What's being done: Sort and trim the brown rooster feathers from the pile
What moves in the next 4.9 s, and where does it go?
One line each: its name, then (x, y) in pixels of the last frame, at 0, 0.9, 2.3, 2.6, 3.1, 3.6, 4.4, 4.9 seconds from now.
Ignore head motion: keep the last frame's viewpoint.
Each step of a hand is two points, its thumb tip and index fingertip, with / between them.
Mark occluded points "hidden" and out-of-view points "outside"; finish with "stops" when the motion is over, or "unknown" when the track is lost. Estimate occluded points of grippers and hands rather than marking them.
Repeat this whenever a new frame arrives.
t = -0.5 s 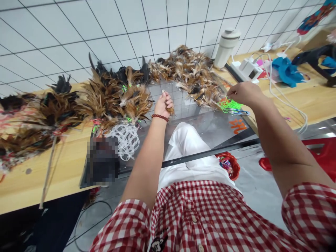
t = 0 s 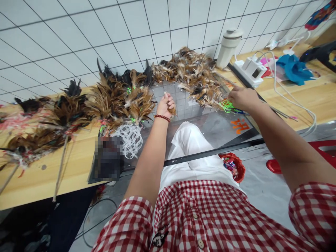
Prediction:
small bunch of brown feathers: (172, 109) (175, 108) (175, 116) (178, 117) stops
neon green string: hidden (251, 78) hidden (182, 104) stops
left hand: (167, 91)/(168, 96) (177, 88)/(175, 96) (185, 103)/(183, 109) (181, 103)/(183, 107) (182, 102)/(185, 106) (180, 101)/(181, 107) (181, 101)/(181, 109) (185, 100)/(184, 107)

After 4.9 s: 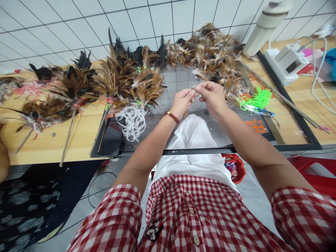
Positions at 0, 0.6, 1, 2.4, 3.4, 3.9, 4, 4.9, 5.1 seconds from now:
small bunch of brown feathers: (189, 104) (189, 107) (187, 100) (190, 97) (192, 106) (193, 102) (192, 102) (187, 91) (185, 87)
neon green string: (194, 89) (195, 91) (195, 92) (193, 92) (197, 100) (195, 91) (194, 89) stops
left hand: (198, 87)/(195, 96) (199, 89)/(196, 98) (190, 93)/(191, 100) (190, 87)/(192, 90) (201, 100)/(197, 106) (196, 96)/(195, 105) (194, 94)/(194, 104) (194, 92)/(191, 96) (189, 89)/(189, 91)
right hand: (195, 83)/(196, 89) (195, 87)/(195, 91) (198, 92)/(200, 93) (190, 96)/(188, 89) (194, 95)/(196, 96) (197, 89)/(197, 90) (196, 93)/(195, 92) (195, 95)/(198, 96) (192, 96)/(196, 97)

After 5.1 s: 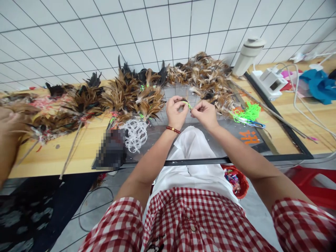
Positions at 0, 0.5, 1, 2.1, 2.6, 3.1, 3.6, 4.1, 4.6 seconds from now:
small bunch of brown feathers: (183, 102) (179, 99) (181, 99) (187, 106) (191, 107) (190, 108) (199, 105) (183, 92) (167, 98)
neon green string: (189, 106) (188, 106) (191, 107) (183, 103) (187, 111) (185, 109) (192, 112) (176, 103) (159, 108)
left hand: (187, 104)/(187, 105) (187, 103)/(189, 104) (191, 105)/(191, 106) (184, 103)/(182, 107) (186, 108)/(187, 110) (183, 107)/(184, 110) (189, 111)/(190, 107) (174, 103)/(175, 102) unknown
right hand: (190, 110)/(193, 111) (187, 109)/(192, 107) (190, 103)/(194, 106) (196, 111)/(193, 111) (194, 110)/(193, 112) (192, 112)/(192, 115) (193, 108)/(196, 112) (195, 107)/(195, 105) (191, 110)/(192, 108)

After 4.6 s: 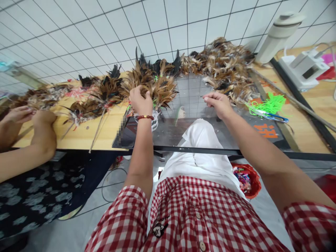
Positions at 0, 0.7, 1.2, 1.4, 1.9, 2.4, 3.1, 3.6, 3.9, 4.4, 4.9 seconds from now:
small bunch of brown feathers: (179, 88) (157, 95) stops
neon green string: (171, 96) (150, 103) stops
dark feather with white fluff: hidden hidden hidden (205, 76) (198, 87) (198, 89) (201, 95) (191, 91) (191, 94) (192, 90) (192, 91)
right hand: (203, 100)/(204, 98) (235, 87)/(229, 86) (208, 81)/(205, 78) (206, 77)/(204, 79) (200, 83)/(202, 82) (200, 89)/(201, 91) (203, 93)/(200, 94) (196, 91)/(192, 90) (193, 94)/(191, 95) (189, 85)/(194, 88) (192, 89)/(192, 90)

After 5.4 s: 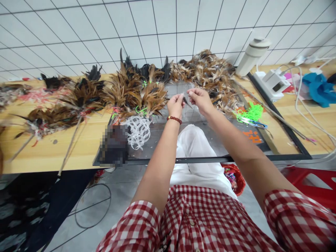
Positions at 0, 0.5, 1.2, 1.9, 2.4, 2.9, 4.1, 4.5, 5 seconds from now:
dark feather with white fluff: (186, 100) (189, 101) (187, 103) (193, 96) (190, 99) (190, 100) (187, 100) (185, 99) (181, 98)
left hand: (183, 94)/(183, 96) (190, 95)/(190, 98) (191, 97)/(190, 101) unknown
right hand: (184, 92)/(187, 93) (188, 93)/(190, 96) (187, 92)/(188, 96) (190, 89)/(193, 96) (187, 91)/(192, 98) (188, 96)/(191, 97) (192, 92)/(196, 96) (196, 93)/(196, 94) (205, 95)/(203, 96)

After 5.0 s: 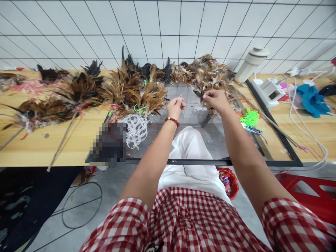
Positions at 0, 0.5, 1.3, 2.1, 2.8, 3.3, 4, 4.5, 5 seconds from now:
dark feather with white fluff: (181, 99) (177, 99) (175, 100) (181, 101) (186, 105) (187, 104) (184, 99) (189, 103) (184, 99)
small dark feather: (200, 94) (184, 109) (184, 109) (184, 106) (190, 109) (193, 109) (191, 111) (193, 109) (186, 104)
left hand: (181, 98)/(183, 100) (176, 97)/(179, 98) (175, 95)/(177, 97) (183, 98)/(183, 99) (189, 101)/(190, 106) (191, 100)/(191, 105) (185, 98)/(187, 101) (190, 102)/(191, 105) (184, 97)/(186, 100)
right hand: (204, 98)/(202, 98) (187, 108)/(189, 106) (186, 105)/(185, 105) (186, 103)/(185, 104) (186, 96)/(190, 101) (190, 94)/(193, 100) (197, 108)/(197, 110) (195, 100)/(192, 100) (188, 104)/(190, 105)

